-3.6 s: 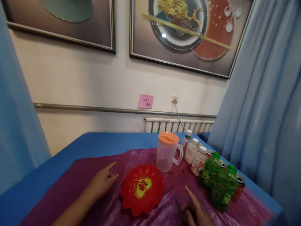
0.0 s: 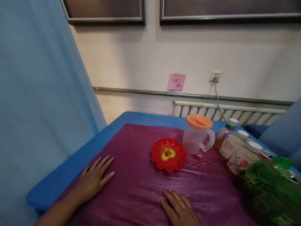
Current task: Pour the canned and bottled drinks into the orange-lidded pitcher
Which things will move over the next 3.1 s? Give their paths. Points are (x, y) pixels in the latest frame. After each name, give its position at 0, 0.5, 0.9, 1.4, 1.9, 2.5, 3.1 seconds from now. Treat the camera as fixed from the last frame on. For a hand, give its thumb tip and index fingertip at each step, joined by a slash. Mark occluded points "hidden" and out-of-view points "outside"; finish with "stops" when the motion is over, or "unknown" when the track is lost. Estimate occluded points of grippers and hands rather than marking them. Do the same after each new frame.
clear plastic pitcher: (195, 136) (195, 136) (197, 130) (204, 152) (206, 146) stops
orange pitcher lid: (199, 121) (199, 121) (203, 113) (213, 128) (218, 126) (224, 127) (226, 127)
left hand: (112, 172)/(113, 159) (140, 153)/(138, 155) (137, 161)/(135, 157) (133, 165)/(130, 155) (140, 148)/(138, 141) (210, 132)/(209, 130) (214, 131)/(209, 129)
right hand: (163, 218)/(158, 203) (204, 131)/(215, 129) (207, 123)/(211, 124) (224, 142)/(224, 152) (222, 145)/(218, 150) (221, 145)/(214, 150) (221, 144)/(215, 149)

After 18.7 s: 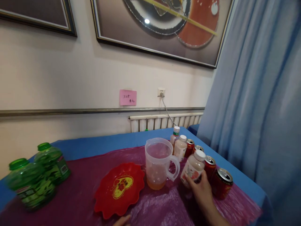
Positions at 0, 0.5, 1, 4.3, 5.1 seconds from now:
clear bottle with red-and-white fruit label: (193, 169) outside (160, 217) (155, 209) (152, 219)
white bottle cap: (199, 155) (180, 174) (147, 206) hidden (142, 210)
right hand: (186, 174)/(192, 170) outside/(152, 216) outside/(148, 208) outside/(156, 193) outside/(155, 201)

